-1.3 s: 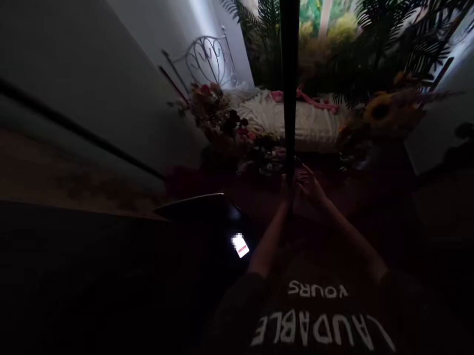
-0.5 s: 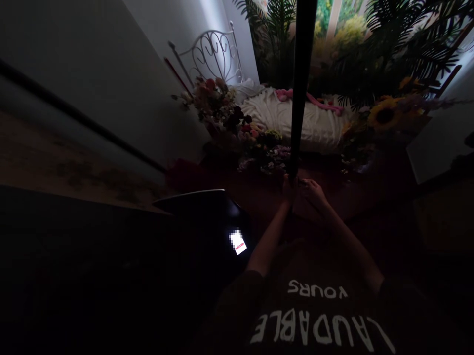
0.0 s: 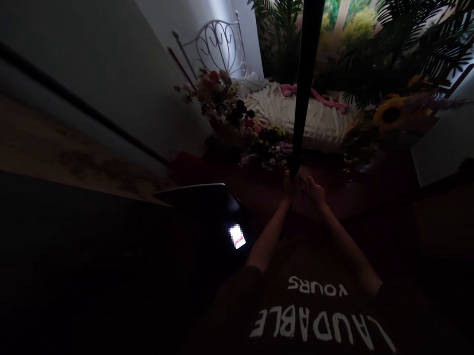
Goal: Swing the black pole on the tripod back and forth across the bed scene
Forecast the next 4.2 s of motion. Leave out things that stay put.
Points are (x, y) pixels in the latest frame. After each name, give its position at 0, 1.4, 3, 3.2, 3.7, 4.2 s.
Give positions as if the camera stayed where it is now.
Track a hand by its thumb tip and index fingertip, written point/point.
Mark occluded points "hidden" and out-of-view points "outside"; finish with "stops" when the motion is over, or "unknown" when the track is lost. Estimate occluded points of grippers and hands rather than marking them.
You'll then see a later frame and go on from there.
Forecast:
black telescoping light stand pole: (303, 99) (330, 102) stops
left hand: (296, 174)/(292, 171) (392, 206)/(393, 202) (390, 207)/(391, 203) (390, 207)/(390, 203) (390, 209)/(392, 198) unknown
right hand: (304, 182)/(303, 182) (405, 221)/(390, 220) (446, 172)/outside (437, 163)/outside (392, 195)/(405, 181) unknown

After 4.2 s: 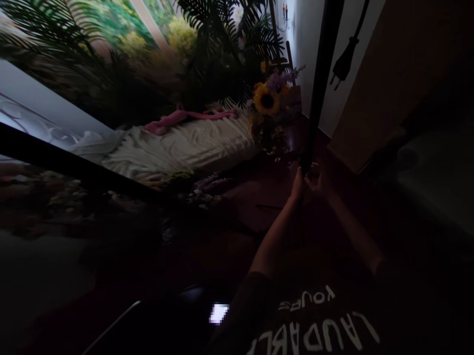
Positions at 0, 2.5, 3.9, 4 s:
black telescoping light stand pole: (96, 176) (47, 167) outside outside

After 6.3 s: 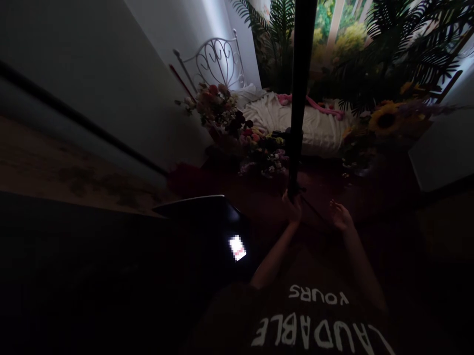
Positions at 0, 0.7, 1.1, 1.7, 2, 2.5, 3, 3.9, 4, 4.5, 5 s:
left hand: (295, 197)/(288, 190) (360, 210)/(360, 205) (391, 216)/(391, 206) (391, 216)/(391, 206) (389, 216)/(391, 207) (391, 214)/(390, 205) (390, 213)/(392, 206) (391, 213)/(392, 206) (391, 213)/(392, 206) (369, 216)/(370, 213) (286, 198)/(289, 201)
right hand: (334, 204)/(334, 201) (395, 230)/(391, 228) (399, 222)/(395, 224) (404, 219)/(405, 215) (387, 206)/(393, 205) (430, 186)/(434, 182) (407, 224)/(414, 227) (399, 218)/(396, 217) (397, 219)/(395, 218) unknown

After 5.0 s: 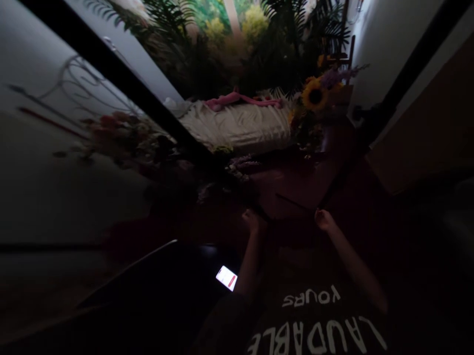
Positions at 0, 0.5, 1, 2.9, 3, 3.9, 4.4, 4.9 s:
black telescoping light stand pole: (152, 106) (199, 118) (207, 119) (199, 114) (194, 116) (180, 117) (187, 119) (185, 119)
left hand: (250, 208)/(254, 209) (241, 194)/(242, 189) (248, 192)/(245, 187) unknown
right hand: (317, 213)/(319, 209) (269, 193)/(267, 201) (256, 190)/(262, 196) (227, 191)/(223, 182) (232, 194)/(224, 184) (263, 193)/(256, 193) (260, 200)/(258, 191) (261, 195)/(261, 190)

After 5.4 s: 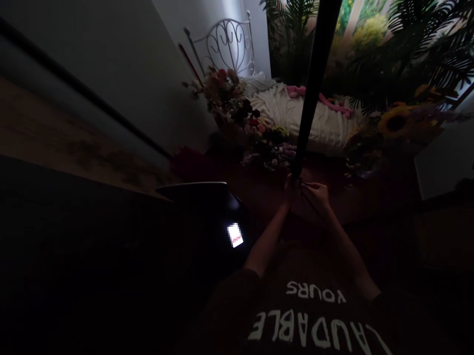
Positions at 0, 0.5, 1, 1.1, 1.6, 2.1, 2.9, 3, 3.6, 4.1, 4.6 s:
black telescoping light stand pole with hanging plug: hidden (472, 187) (472, 187) outside outside outside outside outside outside outside outside
left hand: (296, 179)/(293, 173) (297, 203)/(293, 200) (378, 216)/(380, 207) (387, 216)/(389, 207) stops
right hand: (302, 185)/(303, 184) (333, 221)/(329, 223) (399, 231)/(387, 227) (400, 226)/(390, 225) (394, 227)/(394, 225) (436, 209)/(472, 203) unknown

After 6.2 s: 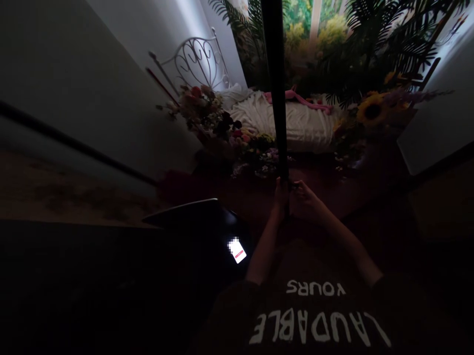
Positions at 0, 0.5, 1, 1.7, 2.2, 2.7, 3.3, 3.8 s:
black telescoping light stand pole: (278, 99) (278, 100) (279, 97) (277, 87) stops
right hand: (298, 181)/(296, 191) (295, 187)/(298, 186) (299, 194)/(298, 190) (295, 192)/(296, 179) (295, 189)/(296, 181) (296, 180)/(293, 188) (311, 205)/(312, 218) (381, 215)/(371, 222)

